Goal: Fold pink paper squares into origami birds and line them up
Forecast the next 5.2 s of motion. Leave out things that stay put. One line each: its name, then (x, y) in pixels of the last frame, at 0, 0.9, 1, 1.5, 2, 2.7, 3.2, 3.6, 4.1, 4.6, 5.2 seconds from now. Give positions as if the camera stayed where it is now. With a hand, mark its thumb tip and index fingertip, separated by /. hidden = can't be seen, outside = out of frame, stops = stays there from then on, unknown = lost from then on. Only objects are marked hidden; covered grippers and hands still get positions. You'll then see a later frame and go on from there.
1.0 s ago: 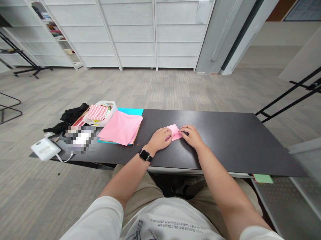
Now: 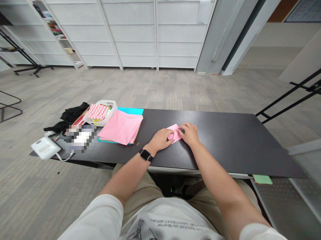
left hand: (173, 140)/(176, 135) (175, 141)/(177, 133) (175, 141)/(176, 133) (175, 140)/(175, 132) (176, 143)/(176, 132) (165, 133)/(170, 129) (167, 132)/(170, 131) (169, 133)/(169, 128) (169, 134)/(171, 134) (172, 136)/(174, 131) (172, 141)/(172, 129)
right hand: (178, 129)/(178, 130) (180, 130)/(179, 131) (180, 129)/(179, 131) (177, 133)/(178, 132) (175, 137)/(174, 132) (179, 134)/(177, 129) (182, 135)/(175, 131) (176, 138)/(173, 135) (176, 137)/(176, 133) (176, 136)/(172, 133) (177, 136)/(171, 133)

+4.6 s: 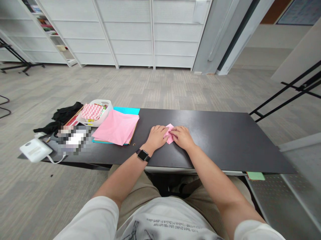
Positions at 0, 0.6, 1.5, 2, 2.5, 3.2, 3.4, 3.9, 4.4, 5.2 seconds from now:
right hand: (173, 135)/(169, 133) (173, 136)/(168, 133) (174, 132)/(173, 131) (174, 130)/(172, 130) (172, 133)/(171, 133) (177, 131)/(175, 130) (172, 133)/(170, 133) (173, 134)/(171, 132) (174, 134)/(173, 134) (174, 131)/(173, 129)

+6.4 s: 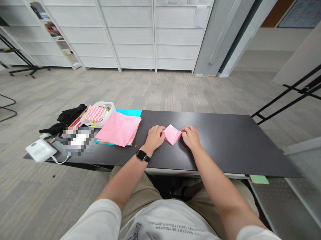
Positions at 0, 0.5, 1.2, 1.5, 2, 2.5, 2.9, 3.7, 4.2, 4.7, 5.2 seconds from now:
left hand: (163, 133)/(165, 130) (162, 133)/(166, 130) (164, 137)/(167, 134) (164, 135)/(165, 133) (164, 133)/(165, 131) (165, 133)/(165, 131) (166, 133)/(169, 129) (170, 136)/(174, 130) (168, 135)/(170, 129) (164, 133)/(165, 129) (164, 132)/(162, 129)
right hand: (184, 132)/(181, 132) (181, 133)/(180, 130) (181, 135)/(178, 134) (181, 134)/(179, 134) (178, 134)/(176, 133) (178, 133)/(177, 133) (180, 132)/(178, 131) (180, 132)/(178, 133) (180, 129)/(180, 124) (179, 132)/(176, 130) (174, 138)/(170, 139)

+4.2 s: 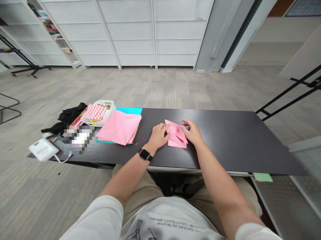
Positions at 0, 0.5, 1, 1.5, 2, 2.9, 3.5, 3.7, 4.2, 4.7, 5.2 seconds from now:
folded pink origami paper: (176, 134) (173, 132) (169, 129) (172, 124) (172, 126) (173, 124) (174, 129) (174, 130) (173, 131) (173, 132) (168, 125)
left hand: (169, 133)/(170, 126) (165, 131)/(166, 126) (164, 130)/(163, 127) (168, 132)/(171, 131) (169, 134)/(173, 133) (161, 130)/(162, 128) (156, 127)/(158, 125) (161, 129)/(162, 129) (167, 132)/(167, 131) (168, 133)/(170, 134) (166, 131)/(168, 131)
right hand: (181, 127)/(181, 121) (180, 130)/(177, 128) (175, 136)/(171, 137) (174, 135)/(170, 135) (181, 132)/(179, 132) (177, 133)/(174, 132) (179, 132)/(181, 134) (179, 132)/(178, 131) stops

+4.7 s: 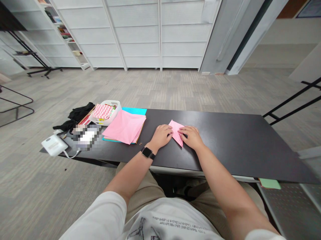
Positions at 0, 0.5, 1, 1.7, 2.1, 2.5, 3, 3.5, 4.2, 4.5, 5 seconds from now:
folded pink origami paper: (177, 133) (172, 126) (172, 126) (173, 126) (173, 126) (173, 126) (174, 127) (175, 127) stops
left hand: (172, 134)/(174, 135) (170, 132)/(172, 131) (174, 136)/(176, 133) (174, 136)/(176, 133) (174, 136)/(176, 134) (174, 136)/(176, 134) (175, 137)/(178, 134) (167, 130)/(167, 127) (173, 135)/(176, 130) (175, 138)/(174, 132) (173, 134)/(173, 132)
right hand: (181, 134)/(177, 132) (182, 132)/(179, 132) (179, 135)/(176, 133) (189, 130)/(187, 129) (188, 130)/(186, 125) (191, 129)/(190, 125) (182, 135)/(178, 133) (182, 135)/(178, 133) (181, 136)/(176, 133) (185, 136)/(180, 129) (183, 133)/(181, 133)

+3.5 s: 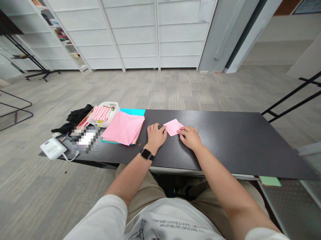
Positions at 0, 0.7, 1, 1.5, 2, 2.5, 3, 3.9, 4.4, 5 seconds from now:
left hand: (166, 130)/(166, 127) (172, 135)/(175, 130) (174, 138)/(173, 132) (172, 134)/(172, 132) (167, 130)/(168, 128) (165, 128)/(164, 121) (168, 130)/(168, 133) (173, 137)/(172, 138) (174, 138)/(174, 140) (177, 141)/(178, 141)
right hand: (181, 134)/(176, 133) (180, 136)/(175, 133) (184, 136)/(178, 129) (182, 133)/(180, 133) (187, 126)/(185, 128) (190, 127)/(190, 121) (176, 139)/(174, 134) (183, 131)/(183, 133) stops

